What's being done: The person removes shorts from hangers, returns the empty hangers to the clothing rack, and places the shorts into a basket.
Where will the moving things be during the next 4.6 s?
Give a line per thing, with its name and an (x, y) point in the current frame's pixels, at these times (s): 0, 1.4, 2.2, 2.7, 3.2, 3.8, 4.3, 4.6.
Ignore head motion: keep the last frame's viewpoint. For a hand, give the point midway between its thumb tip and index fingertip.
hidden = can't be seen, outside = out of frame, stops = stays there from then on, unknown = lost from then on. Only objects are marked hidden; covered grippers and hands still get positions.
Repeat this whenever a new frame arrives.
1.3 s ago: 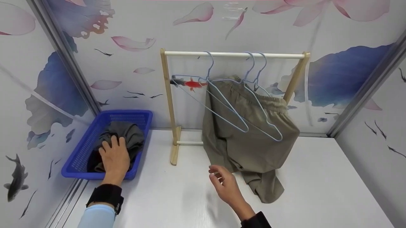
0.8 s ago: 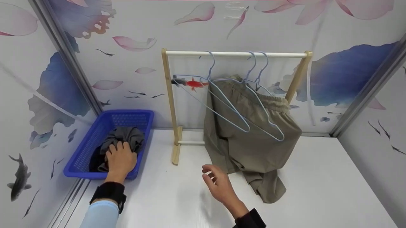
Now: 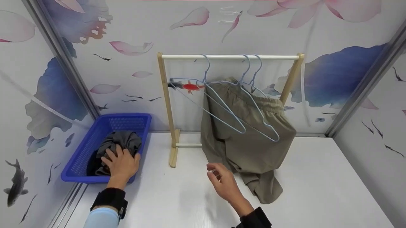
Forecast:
left hand: (135, 151) (176, 154) (209, 150) (220, 146) (227, 145) (231, 145) stops
right hand: (210, 169) (252, 155) (268, 143) (277, 135) (291, 120) (283, 113) (278, 118) (279, 122)

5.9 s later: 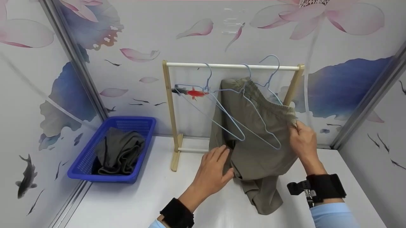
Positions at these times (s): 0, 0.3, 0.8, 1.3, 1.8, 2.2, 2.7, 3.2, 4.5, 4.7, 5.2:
olive khaki shorts: (255, 139) (256, 139) (259, 139) (258, 143) (255, 148) (253, 154) (251, 159) (248, 166) (237, 173) (234, 173) (227, 178)
light blue wire hanger: (266, 96) (269, 97) (275, 99) (274, 106) (273, 115) (270, 125) (264, 134) (257, 146) (238, 164) (235, 166) (225, 173)
right hand: (292, 127) (296, 130) (300, 134) (299, 142) (296, 151) (293, 158) (287, 162) (280, 171) (265, 187) (264, 190) (257, 193)

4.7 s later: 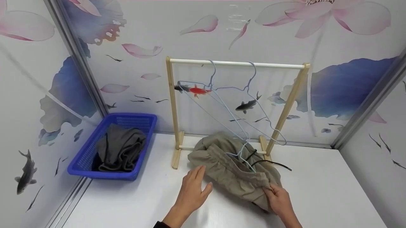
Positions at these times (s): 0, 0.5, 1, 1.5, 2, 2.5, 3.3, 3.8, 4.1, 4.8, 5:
olive khaki shorts: (236, 171) (229, 176) (225, 179) (224, 180) (223, 179) (219, 179) (218, 182) stops
light blue wire hanger: (237, 164) (227, 172) (222, 177) (218, 181) (219, 177) (220, 173) (220, 177) (222, 178) (223, 180) stops
left hand: (211, 173) (204, 171) (200, 167) (197, 165) (198, 169) (197, 165) (196, 165) (194, 167) (194, 170) (192, 173) (189, 174)
right hand: (266, 188) (259, 192) (258, 197) (257, 197) (257, 188) (255, 180) (247, 180) (251, 184) (254, 186) stops

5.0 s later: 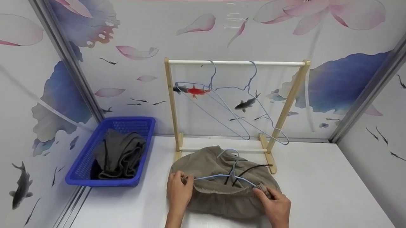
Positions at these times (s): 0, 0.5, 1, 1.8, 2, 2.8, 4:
left hand: (193, 177) (187, 175) (184, 172) (180, 173) (179, 173) (178, 173) (184, 173)

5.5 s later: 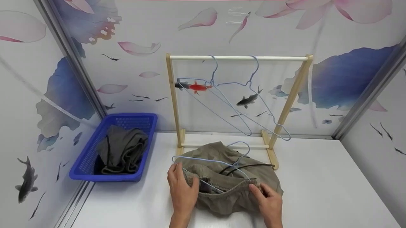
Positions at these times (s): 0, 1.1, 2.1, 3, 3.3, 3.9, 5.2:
light blue wire hanger: (228, 175) (223, 177) (221, 177) (209, 173) (207, 173) (204, 170) (205, 167)
left hand: (191, 168) (224, 167) (232, 171) (220, 163) (218, 160) (213, 156) (212, 154)
right hand: (256, 187) (252, 188) (252, 182) (262, 181) (263, 182) (266, 183) (266, 186)

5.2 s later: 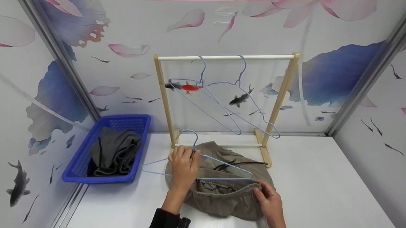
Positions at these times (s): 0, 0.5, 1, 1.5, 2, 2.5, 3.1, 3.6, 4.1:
light blue wire hanger: (195, 167) (196, 166) (198, 165) (208, 171) (211, 173) (219, 171) (233, 167) (244, 162) (247, 155)
left hand: (202, 153) (203, 153) (206, 154) (217, 161) (224, 163) (224, 159) (223, 163) stops
right hand: (257, 184) (259, 184) (260, 178) (256, 182) (254, 189) (260, 189) (272, 190) (280, 186) (282, 180)

